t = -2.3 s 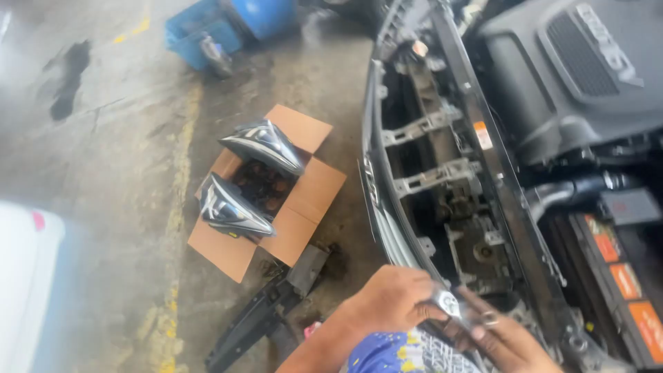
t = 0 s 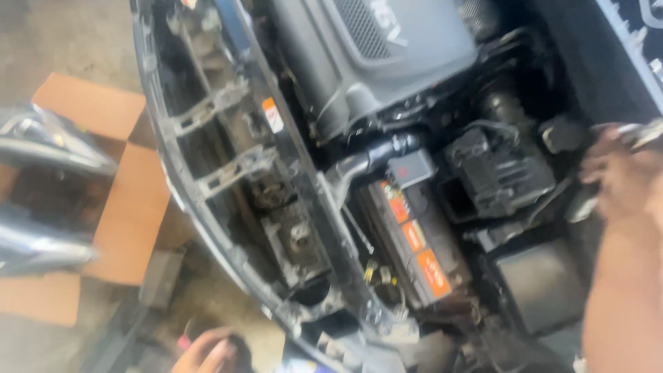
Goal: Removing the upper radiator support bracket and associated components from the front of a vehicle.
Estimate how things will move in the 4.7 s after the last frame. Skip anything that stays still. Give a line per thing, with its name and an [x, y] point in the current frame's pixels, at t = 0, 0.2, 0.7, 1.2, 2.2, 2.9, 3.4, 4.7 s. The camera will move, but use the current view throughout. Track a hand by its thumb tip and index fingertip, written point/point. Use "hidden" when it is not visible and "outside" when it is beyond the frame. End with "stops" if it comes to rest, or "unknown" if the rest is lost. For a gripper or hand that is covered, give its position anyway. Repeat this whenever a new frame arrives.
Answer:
ratchet wrench with grey handle: hidden [316, 302] [297, 295] [202, 244] [179, 234] [235, 237] [290, 265] [296, 267]
chrome socket with extension: [632, 135] [426, 236] [313, 289] [255, 260] [223, 254] [272, 217] [302, 243] [306, 237]
right hand: [614, 136]/[600, 136] [424, 248]/[409, 231] [303, 301]/[316, 271] [250, 266]/[267, 253] [232, 257]/[242, 241] [206, 258]/[219, 256] [285, 280]/[294, 283] [291, 286]/[297, 283]

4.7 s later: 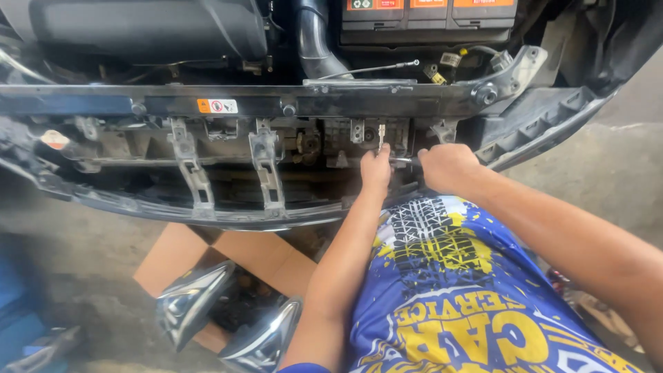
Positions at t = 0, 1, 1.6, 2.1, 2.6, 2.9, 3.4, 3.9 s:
ratchet wrench with grey handle: [406, 161] hidden [393, 161] [406, 163] [379, 169] [413, 163] [378, 154] [352, 158]
left hand: [386, 144]/[389, 154] [410, 148]/[419, 146] [390, 143]/[397, 153] [371, 155]/[360, 158] [323, 65]/[313, 67] stops
right hand: [427, 175]/[425, 167] [345, 171]/[352, 167] [377, 165]/[382, 155] [394, 154]/[395, 147] [381, 155]/[381, 145] [387, 152]/[387, 149] [381, 157]/[381, 149] [374, 159]/[375, 148]

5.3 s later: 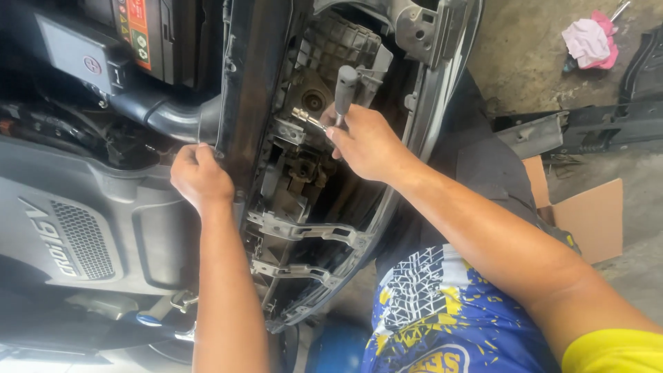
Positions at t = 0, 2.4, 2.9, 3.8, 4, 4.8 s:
ratchet wrench with grey handle: [343, 96] hidden [358, 84] [362, 119] [368, 95] [357, 82]
chrome socket with extension: [309, 119] hidden hidden [319, 128] [330, 131] [317, 123]

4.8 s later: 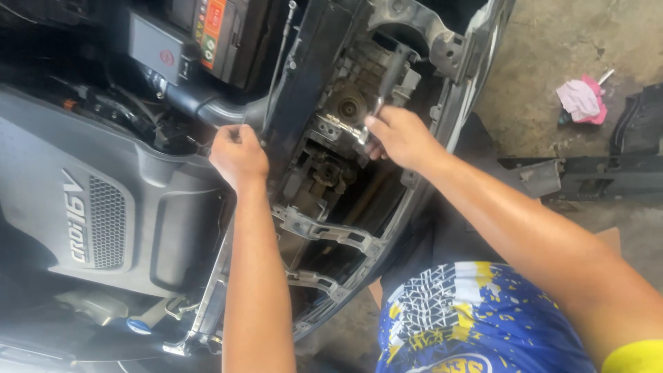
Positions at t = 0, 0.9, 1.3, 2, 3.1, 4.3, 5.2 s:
ratchet wrench with grey handle: [383, 93] [386, 91] [385, 93] [380, 135] [391, 120] [393, 102] [412, 113]
left hand: [245, 126]/[245, 131] [354, 134]/[352, 135] [358, 123]/[351, 124] [361, 129]/[355, 130] [355, 130]/[353, 138] [348, 119]/[344, 129] [351, 132]/[345, 128]
right hand: [367, 130]/[363, 133] [369, 130]/[370, 130] [369, 122]/[370, 130] [366, 131]/[365, 123] [368, 129]/[363, 125] [378, 121]/[375, 119] [394, 132]/[395, 124]

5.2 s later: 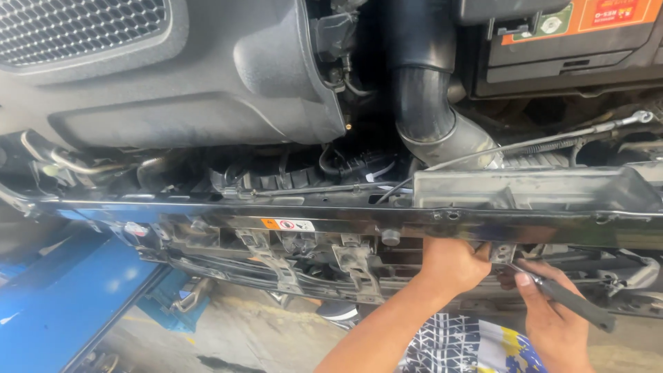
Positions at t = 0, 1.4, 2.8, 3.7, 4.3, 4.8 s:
ratchet wrench with grey handle: [557, 292] [532, 260] [523, 279] [562, 303] [608, 273] [595, 285]
chrome socket with extension: hidden [497, 223] [513, 230] [549, 265] [542, 318] [547, 336]
left hand: [494, 241]/[485, 221] [485, 229]/[476, 227] [503, 231]/[488, 225] [494, 220]/[483, 211] [496, 212]/[486, 218] [513, 215]/[494, 212]
right hand: [521, 278]/[521, 264] [532, 274]/[526, 260] [538, 294]/[540, 276] [548, 299]/[548, 289] [580, 281]/[566, 285] [576, 297]/[564, 296]

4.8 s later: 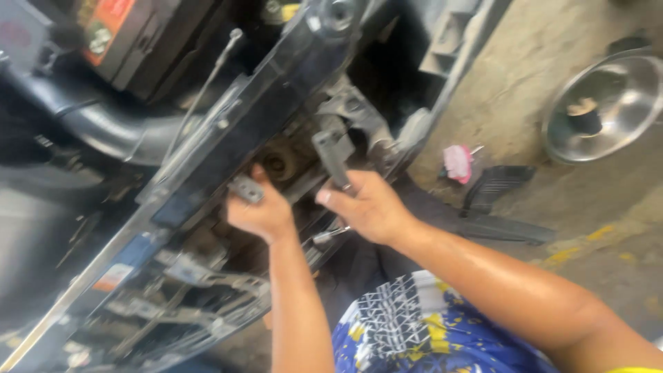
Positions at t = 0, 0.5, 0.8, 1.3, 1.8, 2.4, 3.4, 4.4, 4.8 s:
ratchet wrench with grey handle: [336, 171] [321, 164] [317, 189] [300, 138] [291, 144] [294, 140] [297, 141] [293, 142] [294, 147]
chrome socket with extension: [329, 236] [316, 218] [328, 141] [328, 122] [328, 130] [320, 133] hidden [325, 135] [327, 142]
left hand: [256, 162]/[248, 170] [257, 163]/[247, 170] [254, 169]/[252, 177] [258, 170]/[253, 178] [264, 169]/[255, 178] [262, 173]/[256, 184] stops
right hand: [322, 190]/[327, 196] [310, 192]/[308, 195] [308, 189]/[301, 175] [282, 151]/[293, 148] [282, 153]/[292, 149] [279, 156]/[284, 148] [283, 156]/[293, 149] stops

